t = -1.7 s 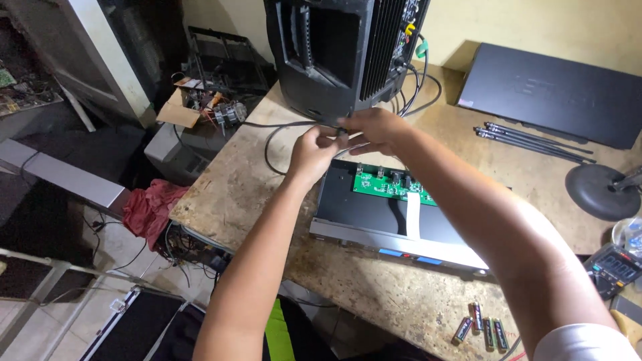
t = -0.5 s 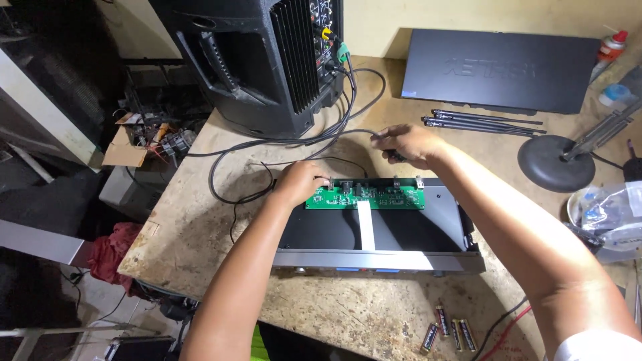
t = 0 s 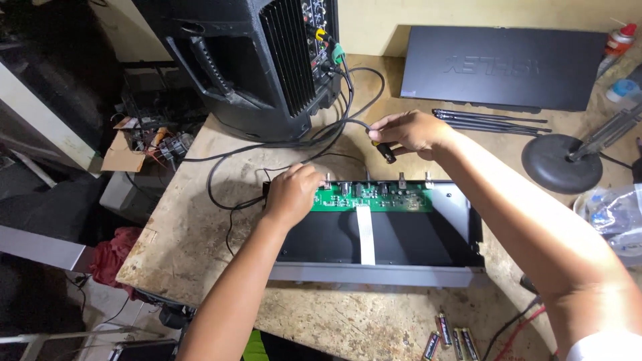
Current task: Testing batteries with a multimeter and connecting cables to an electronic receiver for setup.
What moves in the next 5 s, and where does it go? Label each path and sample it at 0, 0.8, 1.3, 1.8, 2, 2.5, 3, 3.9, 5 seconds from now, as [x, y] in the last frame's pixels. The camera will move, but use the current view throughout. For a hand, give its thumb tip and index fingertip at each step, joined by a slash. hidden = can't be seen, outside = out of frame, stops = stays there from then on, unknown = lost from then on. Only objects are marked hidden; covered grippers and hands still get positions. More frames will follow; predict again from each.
open black wireless receiver: [369, 233] [355, 249] [348, 251] [348, 251] [347, 252] [352, 257] [355, 264] [369, 256] [391, 287]
black XLR cable with yellow-ringed plug: [385, 151] [340, 194] [340, 200] [339, 202] [338, 203] [343, 211] [344, 213] [360, 170] [437, 169]
left hand: [319, 182]/[318, 183] [308, 217]/[312, 216] [309, 223]/[312, 220] [308, 224]/[312, 219] [307, 223]/[310, 219] [312, 226]/[315, 223] [314, 229]/[316, 227] [318, 205]/[322, 204] [316, 283]/[320, 279]
right hand: [371, 137]/[373, 129] [329, 179]/[343, 174] [334, 186]/[343, 178] [334, 191]/[341, 184] [330, 195]/[339, 187] [337, 198]/[342, 202] [339, 198]/[347, 201] [357, 167]/[354, 167] [425, 155]/[415, 166]

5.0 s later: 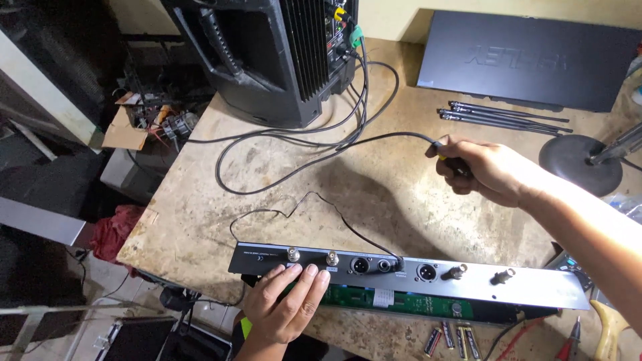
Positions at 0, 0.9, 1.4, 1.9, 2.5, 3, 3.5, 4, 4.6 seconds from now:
open black wireless receiver: [401, 286] hidden hidden [386, 324] [388, 259] [381, 253] [390, 254] stops
black XLR cable with yellow-ringed plug: [454, 164] [440, 204] [414, 212] [422, 206] [434, 144] [383, 143] [366, 167] [365, 178] [370, 171]
right hand: [443, 149]/[432, 160] [438, 198]/[429, 189] [421, 197]/[417, 196] [423, 187]/[420, 189] [438, 131]/[427, 124] [393, 129]/[383, 127] [375, 151]/[372, 149] [366, 160]/[365, 159] [364, 153]/[358, 165]

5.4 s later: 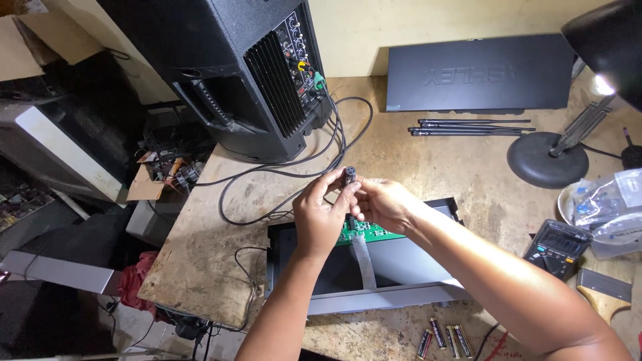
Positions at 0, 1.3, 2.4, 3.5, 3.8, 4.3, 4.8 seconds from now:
black XLR cable with yellow-ringed plug: [349, 178] [381, 179] [407, 205] [393, 190] [388, 185] [382, 197] [371, 210]
left hand: [355, 184]/[343, 171] [385, 186]/[376, 177] [401, 212]/[391, 205] [394, 197]/[398, 183] [390, 193]/[393, 175] [385, 202]/[391, 197] [312, 213]/[314, 205]
right hand: [351, 177]/[348, 191] [385, 178]/[383, 174] [412, 201]/[409, 201] [575, 210]/[561, 215] [587, 198]/[564, 201] [383, 184]/[382, 201] [371, 196]/[366, 202]

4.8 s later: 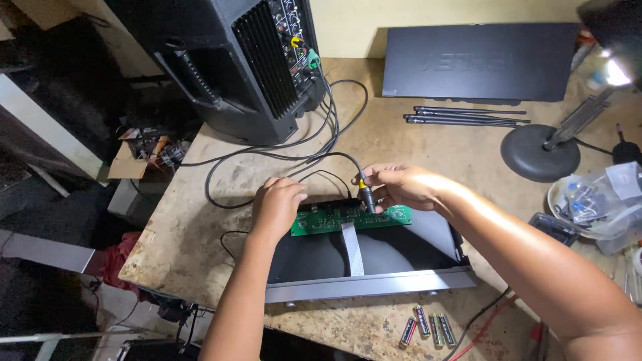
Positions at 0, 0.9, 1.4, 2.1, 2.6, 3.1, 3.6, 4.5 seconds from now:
open black wireless receiver: [356, 251] [359, 251] [360, 248] [351, 279] [354, 287] [355, 278] [355, 275] [369, 258]
black XLR cable with yellow-ringed plug: [366, 196] [375, 180] [397, 173] [321, 226] [317, 241] [326, 236] [331, 229] [323, 203]
left hand: [304, 196]/[307, 189] [306, 205]/[309, 205] [306, 205]/[307, 207] [291, 263]/[293, 262] [300, 275]/[297, 272] [303, 263]/[300, 263] [310, 251]/[305, 254] [303, 217]/[307, 217]
right hand: [367, 181]/[361, 187] [373, 169]/[370, 169] [384, 161]/[384, 158] [315, 209]/[320, 205] [313, 229]/[318, 225] [329, 227]/[327, 223] [334, 223]/[337, 221] [329, 147]/[336, 147]

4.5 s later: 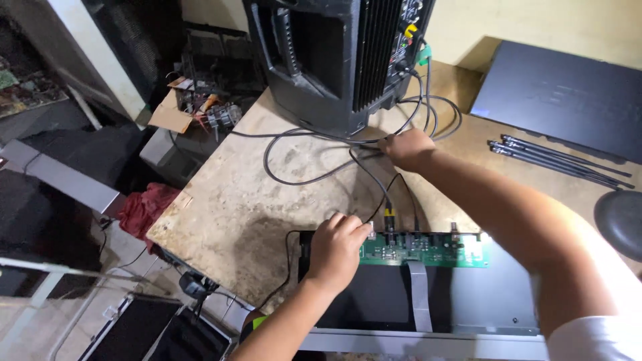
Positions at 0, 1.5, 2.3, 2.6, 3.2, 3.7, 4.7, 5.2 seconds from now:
open black wireless receiver: [421, 293] [404, 299] hidden hidden hidden hidden hidden hidden
black foam microphone tray: [193, 341] [193, 341] [193, 341] [193, 341] [225, 351] [287, 307] [291, 305] [294, 297]
left hand: [363, 229]/[367, 231] outside outside outside outside outside outside outside
right hand: [393, 154]/[399, 156] outside [216, 352]/[222, 346] [208, 349]/[222, 338] outside/[188, 341] [245, 324]/[245, 305] [258, 317]/[261, 301] [261, 290]/[261, 283]

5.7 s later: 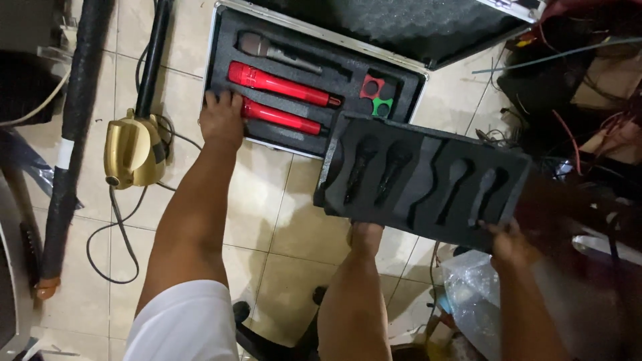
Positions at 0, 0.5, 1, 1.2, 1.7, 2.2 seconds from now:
black foam microphone tray: [421, 185] [428, 184] [434, 184] [437, 187] [441, 186] [454, 192]
red microphone with green tip: [273, 115] [276, 118] [277, 122] [278, 131] [261, 149] [312, 129]
left hand: [245, 120]/[237, 95] [240, 121]/[242, 101] [246, 131]/[249, 108] [256, 138]/[256, 118] [283, 189]/[270, 171] [327, 169]/[311, 160]

